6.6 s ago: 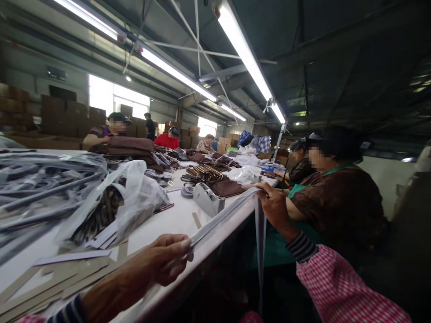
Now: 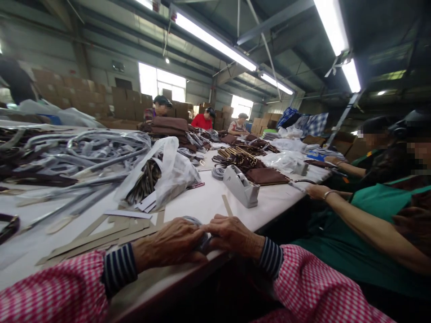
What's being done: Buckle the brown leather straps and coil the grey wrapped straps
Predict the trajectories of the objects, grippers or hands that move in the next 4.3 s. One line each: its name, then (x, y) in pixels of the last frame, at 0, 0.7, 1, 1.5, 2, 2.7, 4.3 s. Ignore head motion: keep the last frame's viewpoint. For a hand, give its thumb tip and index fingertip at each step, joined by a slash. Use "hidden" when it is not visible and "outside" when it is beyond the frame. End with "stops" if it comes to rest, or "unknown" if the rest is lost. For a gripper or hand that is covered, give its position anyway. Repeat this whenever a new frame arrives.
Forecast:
grey plastic-wrapped strap: (196, 231) (195, 239) (189, 224) (191, 219) (174, 187) (173, 194) (180, 206)
short beige paper strip: (227, 205) (227, 205) (227, 205) (227, 205) (227, 205) hidden (190, 223)
left hand: (207, 263)/(203, 242) (193, 253)/(195, 247) (187, 245)/(192, 236) (193, 233)/(193, 230) (172, 191)/(166, 200) (175, 190)/(170, 200) (186, 201)/(182, 211)
right hand: (205, 246)/(198, 234) (206, 241)/(196, 231) (191, 242)/(189, 234) (196, 234)/(192, 227) (226, 198)/(228, 200) unknown

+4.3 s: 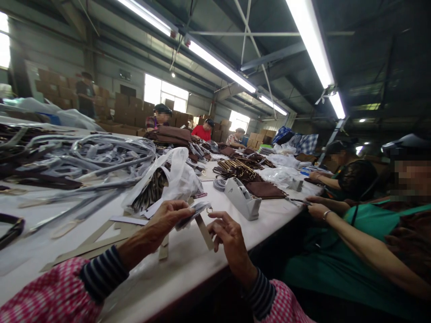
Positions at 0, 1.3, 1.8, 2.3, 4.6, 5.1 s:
grey plastic-wrapped strap: (191, 214) (198, 229) (200, 220) (197, 228) hidden hidden
short beige paper strip: (204, 231) (213, 239) hidden hidden hidden hidden
left hand: (198, 209)/(192, 220) (200, 242)/(204, 238) unknown
right hand: (210, 224)/(206, 218) (201, 237)/(205, 232) (198, 234)/(203, 227) (199, 236)/(200, 235) (272, 194)/(268, 192) (258, 195)/(258, 199)

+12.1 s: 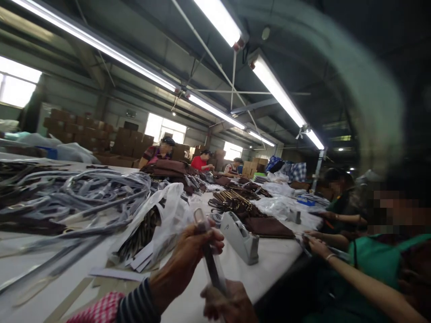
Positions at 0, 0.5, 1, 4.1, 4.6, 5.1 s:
grey plastic-wrapped strap: (211, 265) (219, 279) (228, 276) (275, 174) (252, 245) (215, 287)
left hand: (218, 231)/(214, 225) (216, 221)/(217, 232) (224, 204)/(220, 216) unknown
right hand: (212, 283)/(206, 293) (234, 297)/outside (237, 287)/outside (355, 149)/(350, 147) (275, 255)/(264, 223) (222, 283)/(236, 300)

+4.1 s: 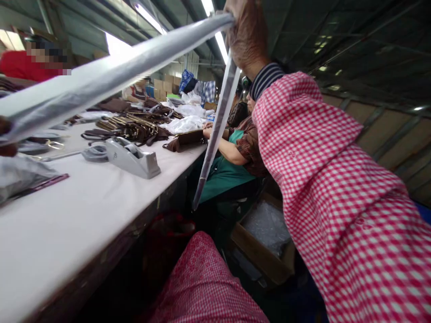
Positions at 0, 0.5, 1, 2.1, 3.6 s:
grey plastic-wrapped strap: (145, 58) (84, 158) (19, 235) (63, 210) (53, 238)
right hand: (228, 7)/(228, 12) (134, 159)/(121, 128) (30, 225)/(84, 222) (112, 195)/(120, 196) (29, 279)/(65, 250)

